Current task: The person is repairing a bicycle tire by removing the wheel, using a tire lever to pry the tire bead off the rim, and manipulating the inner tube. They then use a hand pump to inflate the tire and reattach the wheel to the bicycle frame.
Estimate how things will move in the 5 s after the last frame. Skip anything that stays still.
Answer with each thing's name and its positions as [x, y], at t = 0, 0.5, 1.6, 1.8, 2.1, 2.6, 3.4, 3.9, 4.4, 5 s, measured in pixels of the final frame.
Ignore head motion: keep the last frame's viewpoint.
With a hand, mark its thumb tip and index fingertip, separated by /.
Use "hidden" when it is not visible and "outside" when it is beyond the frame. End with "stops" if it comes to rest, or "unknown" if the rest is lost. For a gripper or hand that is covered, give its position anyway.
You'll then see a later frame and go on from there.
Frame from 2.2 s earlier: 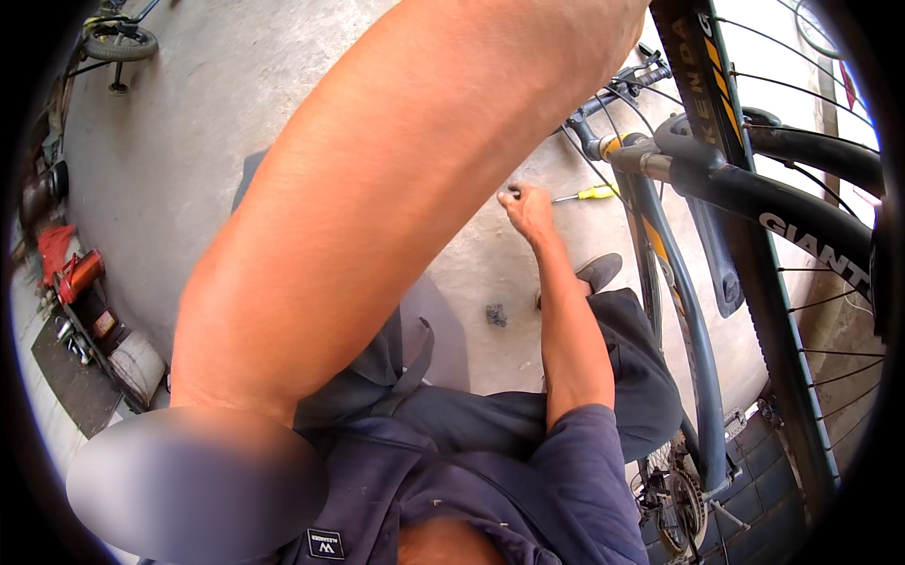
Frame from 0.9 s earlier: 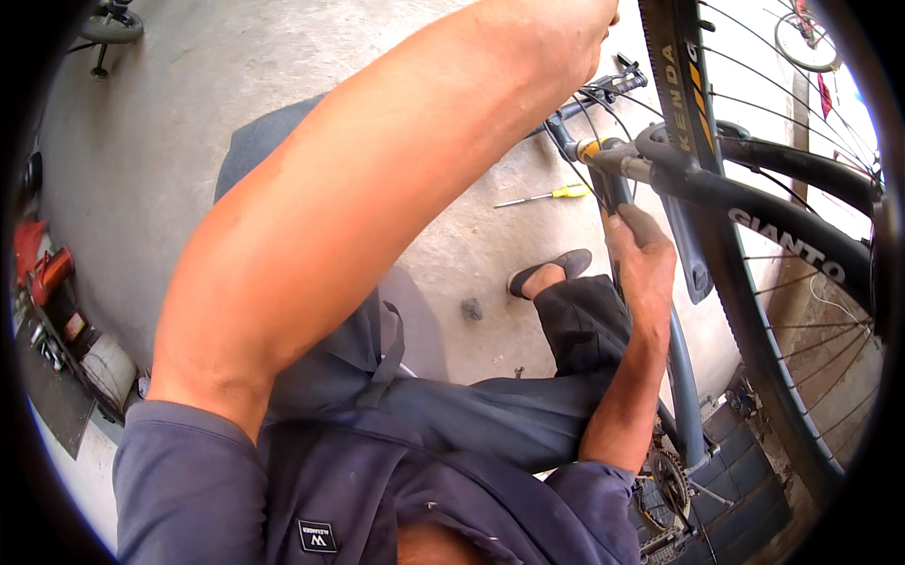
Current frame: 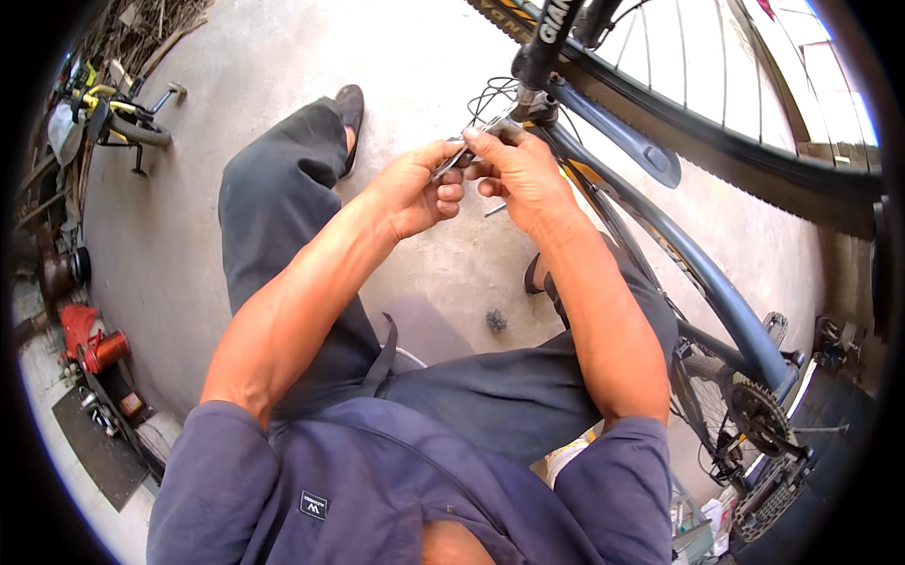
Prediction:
flat multi-hole metal wrench: [452, 160] [462, 133] [520, 78] [529, 78] [529, 76] [531, 82] [528, 85] [527, 77] [526, 69] [526, 79]
left hand: [456, 143]/[462, 157] [466, 143]/[469, 146] [508, 95]/[509, 92] [519, 94]/[521, 91] [516, 92]/[524, 90] [518, 100]/[521, 94] [522, 102]/[524, 90] [508, 92]/[509, 95] [507, 94]/[512, 92] [509, 103]/[519, 84]
right hand: [470, 130]/[472, 141] [462, 105]/[469, 121] [550, 90]/[560, 77] [550, 92]/[559, 79] [548, 92]/[558, 79] [542, 93]/[555, 82] stops

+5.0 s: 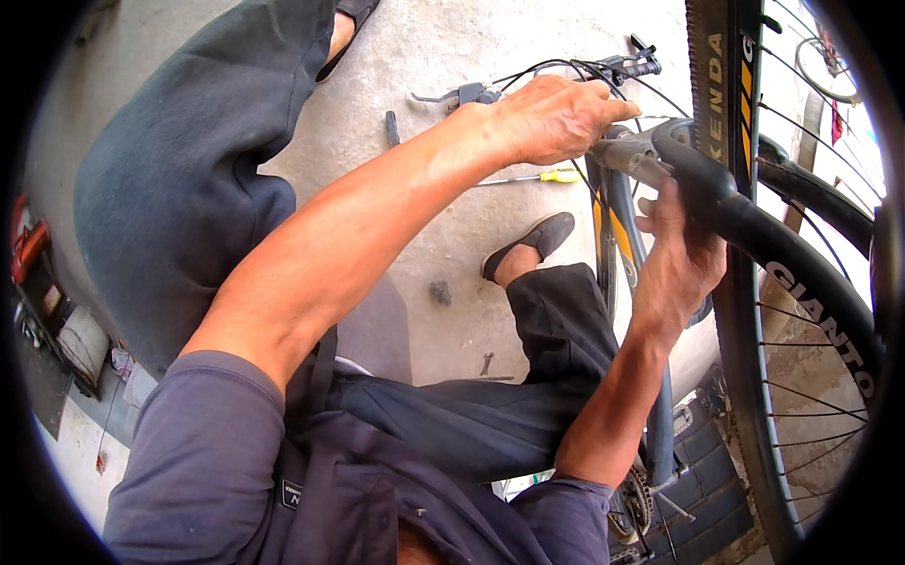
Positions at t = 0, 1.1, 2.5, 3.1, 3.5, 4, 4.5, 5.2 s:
flat multi-hole metal wrench: [643, 119] [653, 121] [655, 122] [668, 119] [622, 135] [670, 129] hidden hidden
left hand: [604, 130]/[628, 113] [602, 132]/[619, 121] [633, 147]/[651, 113] [647, 148]/[654, 112] [636, 144]/[656, 127] [676, 124]/[674, 119] stops

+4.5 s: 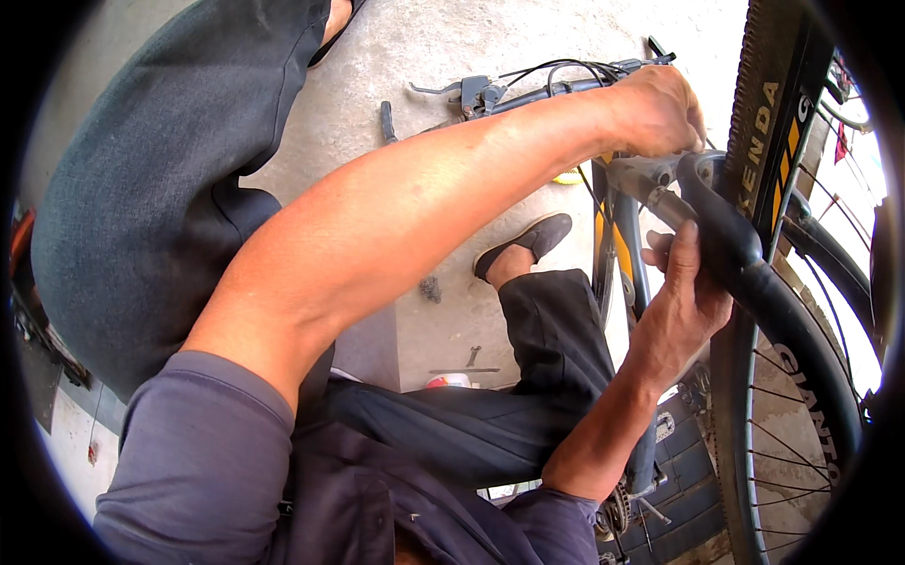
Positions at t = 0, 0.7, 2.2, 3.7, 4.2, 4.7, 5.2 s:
flat multi-hole metal wrench: hidden hidden [687, 151] [669, 140] [671, 131] [653, 128] [676, 141]
left hand: [697, 156]/[694, 142] [695, 149]/[691, 145] [676, 155]/[684, 147] [664, 126]/[678, 129] [662, 113]/[679, 117] [651, 103]/[668, 111] [669, 121]/[681, 131]

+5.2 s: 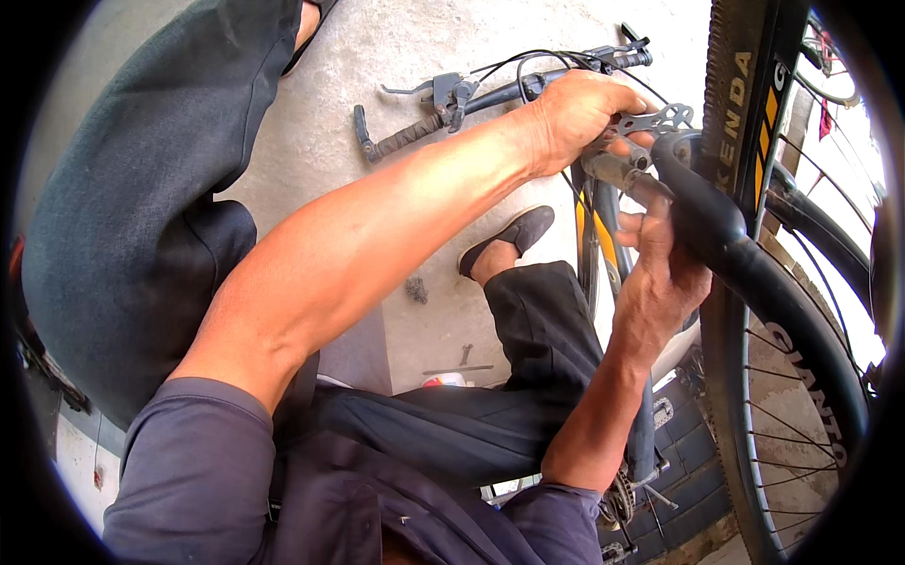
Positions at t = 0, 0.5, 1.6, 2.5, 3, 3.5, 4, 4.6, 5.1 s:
left hand: [642, 103]/[656, 113] [625, 110]/[639, 119] [636, 128]/[639, 122] [673, 151]/[635, 140] [718, 134]/[672, 131] [655, 153]/[643, 132] [661, 147]/[644, 144] [633, 143]/[636, 131] [643, 139]/[654, 128]

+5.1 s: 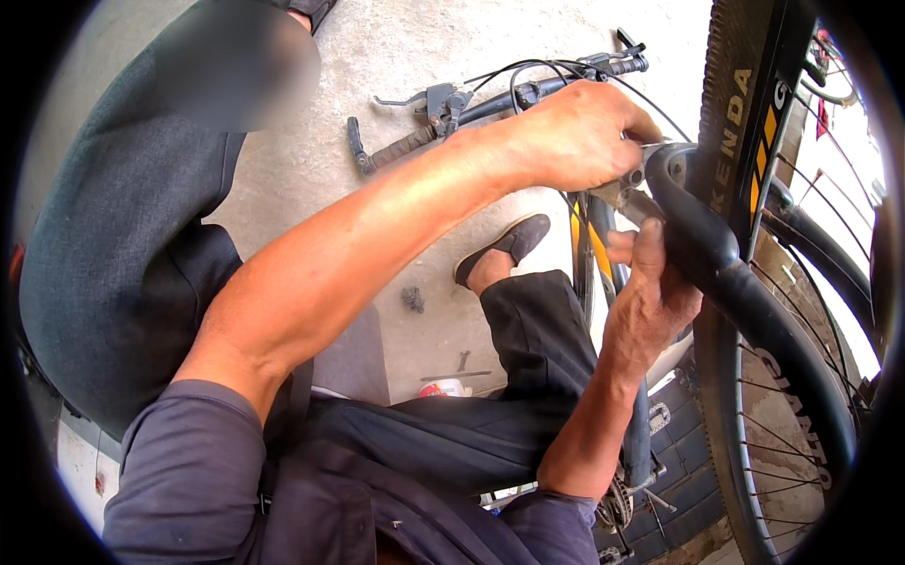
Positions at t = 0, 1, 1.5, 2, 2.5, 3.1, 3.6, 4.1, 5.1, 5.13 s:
flat multi-hole metal wrench: [653, 145] [631, 175] [652, 151] [657, 145] [619, 144] [623, 142] [638, 140] [653, 138] stops
left hand: [638, 155]/[649, 141] [637, 153]/[649, 148] [635, 152]/[658, 136] [635, 149]/[649, 151] [651, 149]/[644, 157] [657, 146]/[655, 159] [638, 159]/[650, 152] [625, 156]/[666, 136] [622, 145]/[659, 128] [622, 145]/[658, 128]
right hand: [637, 229]/[678, 203] [642, 210]/[658, 194] [644, 209]/[662, 189] [645, 209]/[662, 191] [643, 209]/[667, 191] [647, 209]/[660, 191] [641, 208]/[662, 193] stops

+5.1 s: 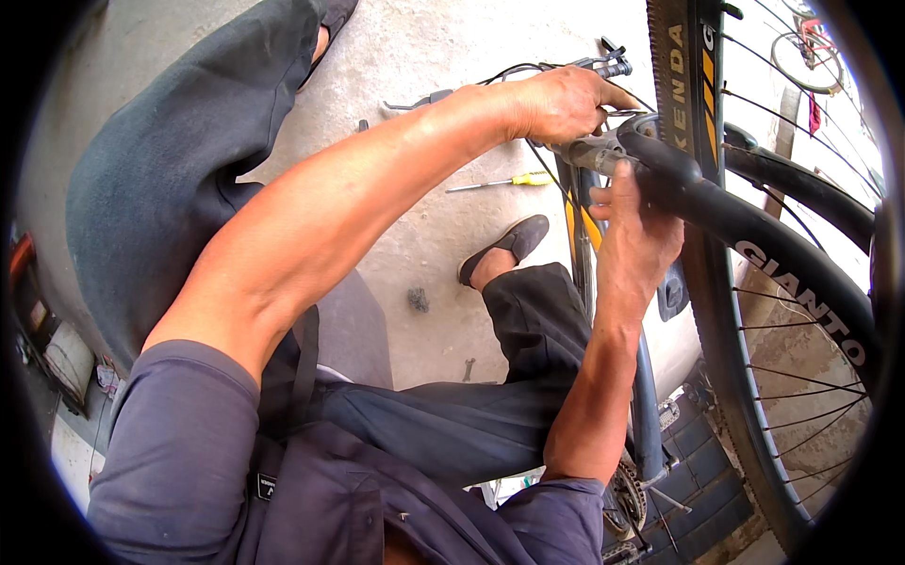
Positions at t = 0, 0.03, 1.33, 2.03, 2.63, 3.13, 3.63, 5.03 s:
left hand: [598, 122]/[632, 108] [598, 122]/[632, 108] [580, 75]/[574, 71] [577, 46]/[570, 47] [579, 46]/[574, 48] [586, 50]/[582, 49] [583, 50]/[579, 49] [600, 75]/[596, 71]
right hand: [619, 166]/[641, 152] [619, 165]/[641, 152] [622, 134]/[653, 138] [613, 100]/[653, 107] [614, 98]/[651, 110] [622, 105]/[652, 118] [608, 102]/[645, 106] [642, 149]/[661, 150]

